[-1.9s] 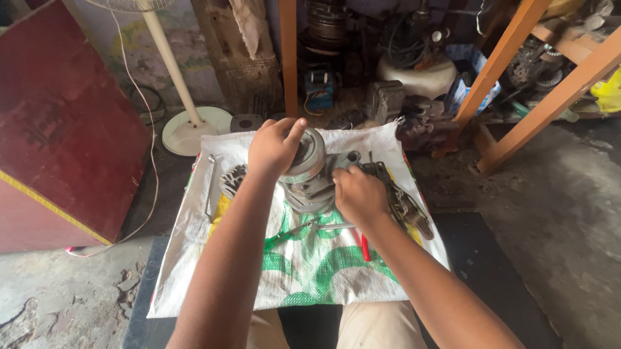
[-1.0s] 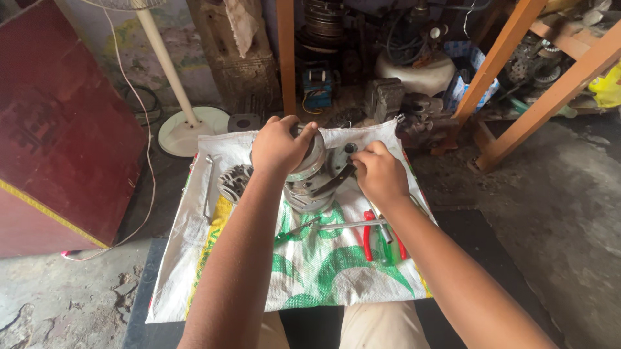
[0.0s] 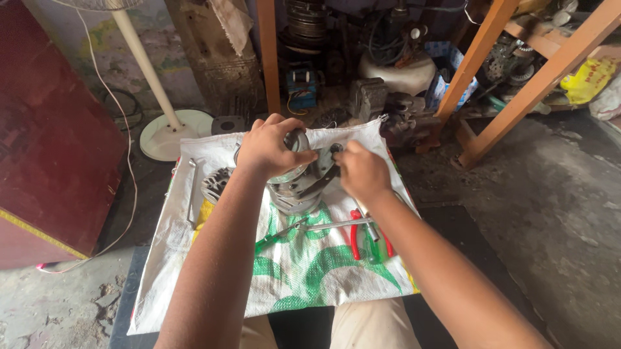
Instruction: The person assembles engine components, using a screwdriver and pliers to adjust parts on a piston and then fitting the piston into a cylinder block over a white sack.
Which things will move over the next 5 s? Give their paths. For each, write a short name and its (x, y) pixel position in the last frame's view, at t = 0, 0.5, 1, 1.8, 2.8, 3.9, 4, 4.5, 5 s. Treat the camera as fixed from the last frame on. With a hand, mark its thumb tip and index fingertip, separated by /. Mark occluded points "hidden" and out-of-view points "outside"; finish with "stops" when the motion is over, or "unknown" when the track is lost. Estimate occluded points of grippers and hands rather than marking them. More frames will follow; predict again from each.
small piece of sandpaper: hidden hidden hidden hidden (315, 159) (318, 145) (319, 146) (339, 145) (328, 118)
left hand: (313, 160)/(302, 129) (313, 160)/(302, 128) (313, 159)/(303, 129) (312, 157)/(301, 128) (311, 155)/(298, 127) (312, 152)/(298, 126) (309, 153)/(300, 127) (315, 142)/(304, 133) (318, 142)/(315, 135)
right hand: (340, 164)/(333, 161) (335, 171)/(327, 169) (342, 169)/(333, 165) (333, 202)/(326, 164) (320, 224)/(317, 162) (321, 203)/(318, 144) (325, 207)/(316, 151) (333, 155)/(332, 155) (327, 129)/(326, 131)

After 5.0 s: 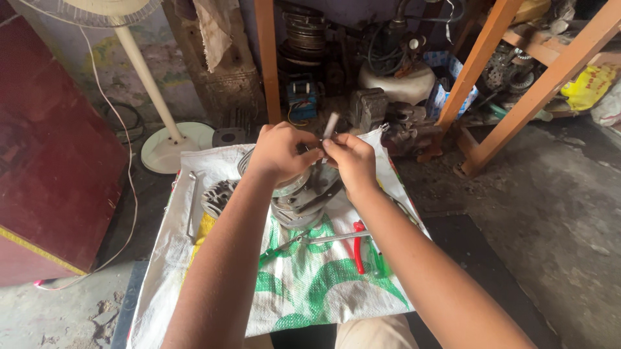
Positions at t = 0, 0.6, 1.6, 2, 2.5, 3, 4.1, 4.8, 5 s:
small piece of sandpaper: (329, 131) (319, 139) (306, 145) (307, 143) (301, 152) (292, 145) (308, 178) (295, 173) (301, 159)
left hand: (319, 155)/(316, 148) (312, 143)/(317, 139) (304, 140)/(304, 128) (306, 136)/(300, 130) (287, 108)/(285, 113) (282, 126)/(279, 135) stops
right hand: (328, 142)/(327, 144) (319, 148)/(319, 147) (313, 138)/(311, 138) (314, 137)/(312, 133) (312, 165)/(300, 140) (295, 161)/(297, 145) (309, 184)/(311, 178) (297, 172)/(297, 169) (301, 159)/(302, 158)

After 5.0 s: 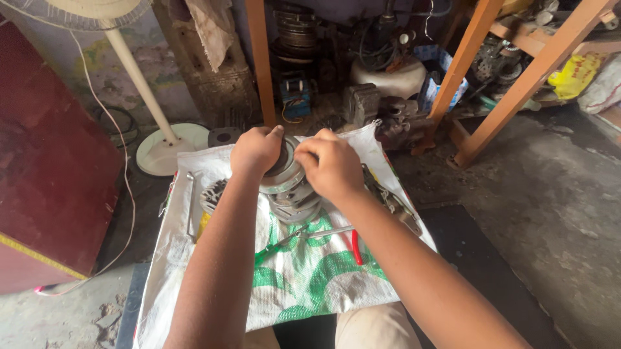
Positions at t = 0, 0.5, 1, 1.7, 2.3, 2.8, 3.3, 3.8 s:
small piece of sandpaper: (296, 155) (297, 164) (296, 163) (297, 164) (296, 160) (296, 158) (295, 160) (296, 168)
right hand: (296, 155)/(297, 153) (298, 162)/(299, 160) (297, 164)/(298, 161) (308, 169)/(299, 167) (311, 164)/(298, 158) (311, 167)/(297, 158) (311, 169)/(299, 160) (299, 171)/(302, 165)

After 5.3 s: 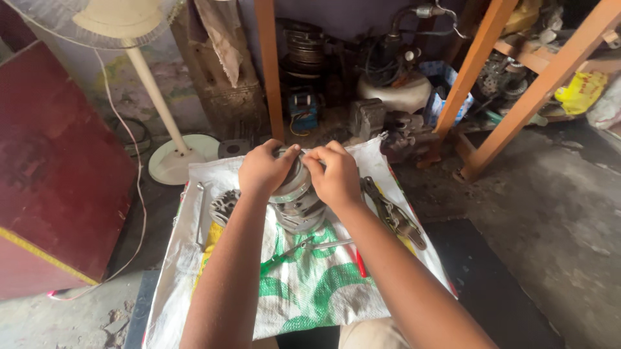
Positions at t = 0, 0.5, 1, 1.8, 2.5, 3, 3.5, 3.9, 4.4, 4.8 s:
small piece of sandpaper: (304, 154) (299, 153) (308, 160) (300, 169) (299, 156) (306, 151) (293, 163) (286, 181) (284, 191) (307, 151)
left hand: (298, 146)/(282, 149) (294, 144)/(279, 146) (293, 144)/(277, 147) (293, 144)/(279, 149) (292, 145)/(278, 149) (294, 155)/(277, 139) (289, 157)/(273, 143) stops
right hand: (305, 159)/(308, 157) (300, 159)/(301, 156) (308, 162)/(310, 157) (304, 167)/(308, 164) (301, 157)/(305, 154) (306, 153)/(310, 151) (296, 165)/(298, 163) (290, 181)/(291, 179) (286, 192)/(290, 190) (306, 151)/(310, 150)

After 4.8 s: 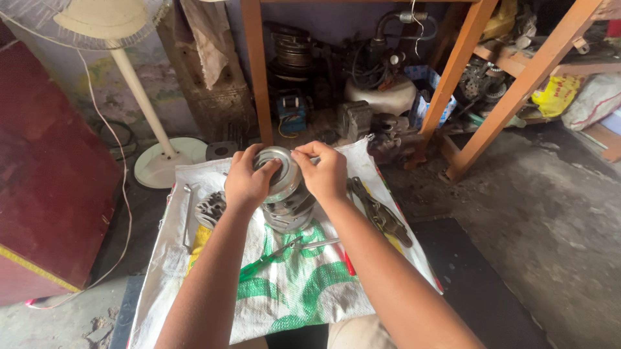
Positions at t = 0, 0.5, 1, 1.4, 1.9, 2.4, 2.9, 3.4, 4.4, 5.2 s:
small piece of sandpaper: (293, 153) (283, 161) (282, 170) (311, 182) (293, 152) (277, 184) (285, 154) hidden hidden hidden
right hand: (293, 152)/(297, 152) (284, 160)/(288, 159) (285, 169)/(289, 168) (309, 184)/(309, 182) (295, 155)/(297, 150) (278, 184)/(280, 181) (287, 153)/(289, 153) (269, 189)/(267, 189) (265, 194)/(264, 194) (266, 184)/(264, 185)

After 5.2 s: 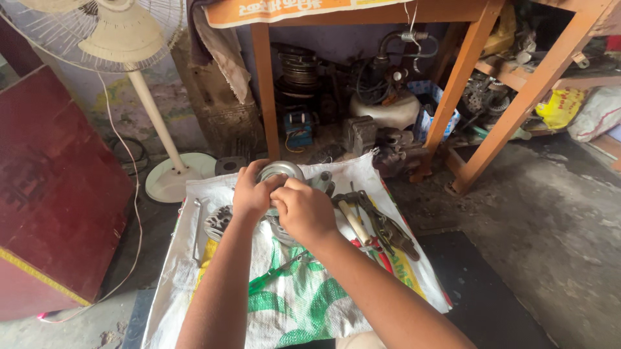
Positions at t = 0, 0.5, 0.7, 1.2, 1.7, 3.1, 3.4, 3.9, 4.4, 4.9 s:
left hand: (282, 176)/(269, 163) (281, 178)/(270, 164) (281, 176)/(269, 162) (281, 176)/(268, 162) (281, 177)/(267, 164) (281, 177)/(266, 165) (281, 177)/(266, 166) (286, 168)/(271, 165) stops
right hand: (275, 198)/(273, 200) (284, 196)/(283, 193) (276, 201)/(275, 200) (276, 200)/(275, 201) (280, 199)/(277, 200) (303, 185)/(304, 180) (304, 193)/(304, 189) (306, 193)/(305, 189) (308, 195)/(308, 193) (310, 184)/(310, 181)

